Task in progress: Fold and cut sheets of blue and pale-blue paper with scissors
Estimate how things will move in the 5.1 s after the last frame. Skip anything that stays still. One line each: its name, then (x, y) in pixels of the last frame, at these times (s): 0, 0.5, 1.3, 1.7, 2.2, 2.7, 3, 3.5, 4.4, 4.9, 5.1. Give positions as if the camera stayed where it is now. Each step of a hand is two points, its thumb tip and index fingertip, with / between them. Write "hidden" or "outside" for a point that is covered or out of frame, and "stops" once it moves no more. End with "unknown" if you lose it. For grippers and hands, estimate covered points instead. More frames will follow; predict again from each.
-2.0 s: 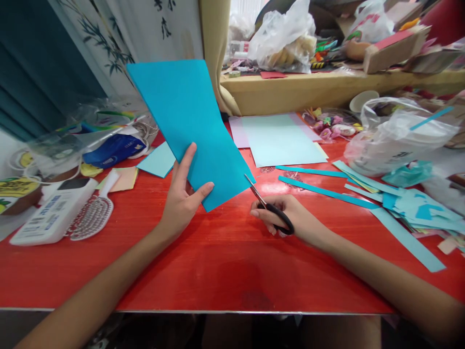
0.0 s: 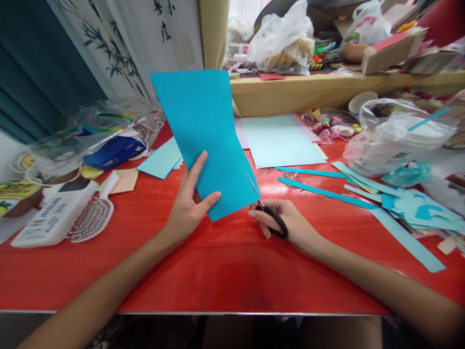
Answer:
bright blue paper sheets: (207, 142) (202, 148) (249, 187) (238, 176) (211, 144) (251, 198) (246, 215) (246, 234) (247, 240) stops
black-handled scissors: (265, 209) (280, 194) (284, 185) (289, 182) (271, 201) (299, 173) (287, 180) (277, 186) stops
left hand: (219, 193)/(205, 153) (212, 183)/(197, 147) (237, 211)/(232, 170) (232, 205)/(236, 180) (216, 187)/(214, 160) (236, 225)/(247, 198) (235, 212)/(242, 187) (225, 190)/(226, 176) (223, 187)/(223, 189) (221, 187)/(220, 193) (223, 188)/(223, 190)
right hand: (251, 211)/(260, 226) (264, 193)/(261, 195) (266, 193)/(265, 179) (271, 186)/(276, 174) (257, 203)/(257, 211) (280, 175)/(278, 171) (270, 186)/(274, 181) (262, 196)/(265, 189) (261, 199)/(263, 191) stops

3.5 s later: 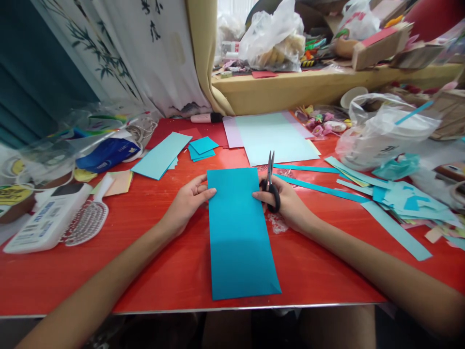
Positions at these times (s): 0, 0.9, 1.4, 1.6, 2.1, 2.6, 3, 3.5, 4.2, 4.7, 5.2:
bright blue paper sheets: (240, 231) (241, 237) (237, 237) (240, 236) (241, 222) (242, 202) (239, 193) (234, 195) stops
black-handled scissors: (270, 183) (268, 184) (266, 186) (267, 185) (270, 183) (275, 179) (281, 176) (266, 184) stops
left hand: (218, 189)/(219, 175) (215, 186)/(217, 188) (214, 185)/(214, 192) (216, 187)/(216, 189) (221, 191)/(223, 186) (226, 200)/(217, 166) (234, 218)/(242, 193) (227, 206)/(233, 184) (229, 208)/(232, 182) (228, 202)/(229, 177) (229, 206)/(229, 179)
right hand: (255, 193)/(258, 186) (253, 196)/(255, 189) (251, 196)/(253, 188) (252, 195)/(253, 187) (254, 194)/(256, 184) (257, 189)/(263, 183) (265, 178)/(270, 173) (251, 197)/(252, 187) (252, 198)/(251, 185) stops

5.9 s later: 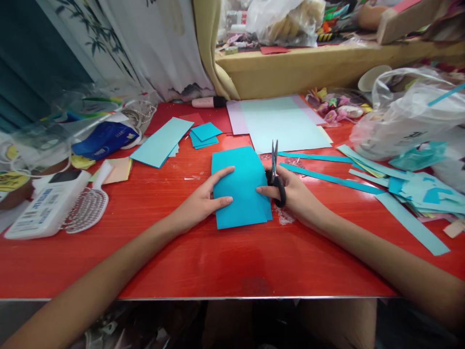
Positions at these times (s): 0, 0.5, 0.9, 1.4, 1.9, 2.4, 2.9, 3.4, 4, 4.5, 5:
bright blue paper sheets: (240, 187) (239, 188) (234, 183) (234, 181) (233, 187) (232, 182) (236, 173) (216, 152) (190, 129) stops
black-handled scissors: (275, 175) (273, 176) (269, 183) (268, 181) (267, 184) (267, 183) (271, 178) (290, 160) (269, 192) (267, 194) (266, 195)
left hand: (234, 198)/(235, 168) (230, 190)/(232, 166) (215, 173)/(204, 144) (212, 170)/(211, 157) (198, 157)/(202, 160) (215, 171)/(217, 162) (234, 192)/(238, 170) (222, 183)/(223, 160) (206, 167)/(202, 140) stops
right hand: (259, 190)/(259, 174) (259, 191)/(258, 174) (256, 198)/(251, 178) (256, 199)/(251, 177) (256, 201)/(252, 182) (257, 198)/(251, 177) (258, 192)/(255, 171) (276, 166)/(268, 162) (255, 201)/(251, 199) (251, 201)/(247, 197) (252, 204)/(246, 198)

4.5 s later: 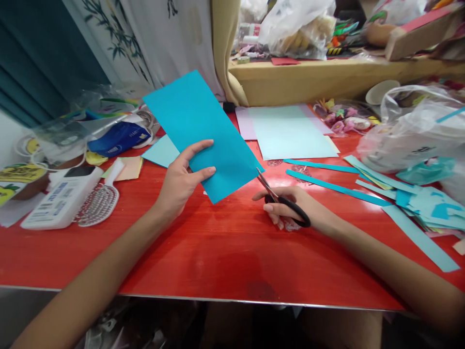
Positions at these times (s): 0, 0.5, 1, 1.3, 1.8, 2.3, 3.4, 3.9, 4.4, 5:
bright blue paper sheets: (204, 136) (204, 137) (208, 140) (230, 164) (236, 173) (232, 165) (238, 180) (244, 180) stops
black-handled scissors: (278, 199) (276, 200) (290, 177) (282, 172) (278, 182) (281, 179) stops
left hand: (215, 168)/(212, 142) (216, 169)/(215, 144) (216, 169)/(214, 144) (229, 186)/(232, 164) (234, 195)/(240, 173) (235, 191)/(238, 166) (236, 192)/(232, 159) (221, 171)/(215, 167) (236, 191)/(223, 215) (238, 203)/(225, 212)
right hand: (260, 205)/(254, 201) (261, 208)/(254, 202) (278, 179)/(270, 178) (279, 179)/(278, 163) (281, 180)/(276, 180) (257, 208)/(258, 213) (256, 206)/(257, 204) (260, 197)/(265, 202) stops

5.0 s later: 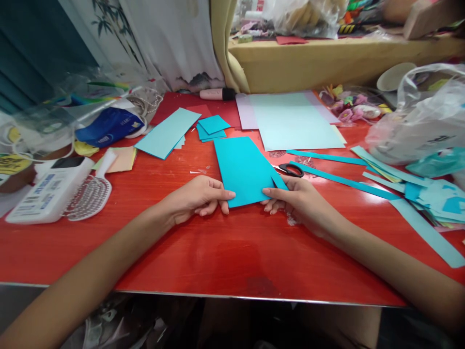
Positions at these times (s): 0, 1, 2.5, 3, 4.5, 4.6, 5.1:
bright blue paper sheets: (245, 172) (244, 171) (255, 205) (252, 203) (253, 172) (244, 161) (228, 140)
black-handled scissors: (286, 170) (286, 170) (286, 170) (286, 170) (286, 170) (286, 170) (283, 179)
left hand: (237, 196)/(224, 206) (243, 197)/(232, 208) (226, 171)/(220, 180) (222, 166)/(218, 171) (247, 197)/(251, 171) (241, 190)/(244, 162) (228, 177)/(231, 147)
right hand: (263, 189)/(267, 194) (265, 186)/(269, 191) (266, 196)/(261, 198) (264, 198)/(262, 201) (282, 170)/(268, 168) (286, 164)/(278, 160) (278, 185)/(279, 181)

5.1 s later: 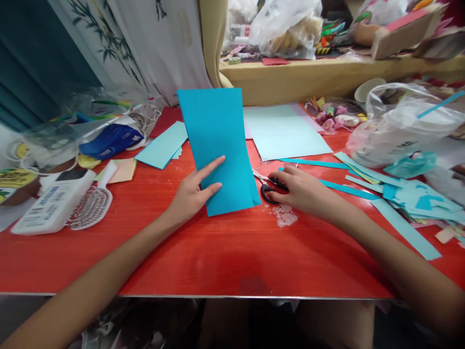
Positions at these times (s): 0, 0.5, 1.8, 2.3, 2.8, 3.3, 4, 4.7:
bright blue paper sheets: (219, 151) (210, 142) (250, 183) (257, 170) (236, 160) (235, 164) (241, 165) (241, 167)
black-handled scissors: (270, 184) (264, 167) (285, 168) (300, 165) (300, 161) (274, 177) stops
left hand: (221, 183)/(223, 157) (217, 177)/(216, 150) (244, 210)/(250, 182) (255, 216)/(255, 194) (240, 203)/(240, 197) (241, 201)/(243, 193) (237, 199)/(236, 191) (237, 201)/(238, 190)
right hand: (267, 190)/(270, 186) (269, 173)/(263, 161) (266, 176)/(272, 163) (273, 170)/(276, 157) (281, 159)/(277, 154) (255, 189)/(254, 177) stops

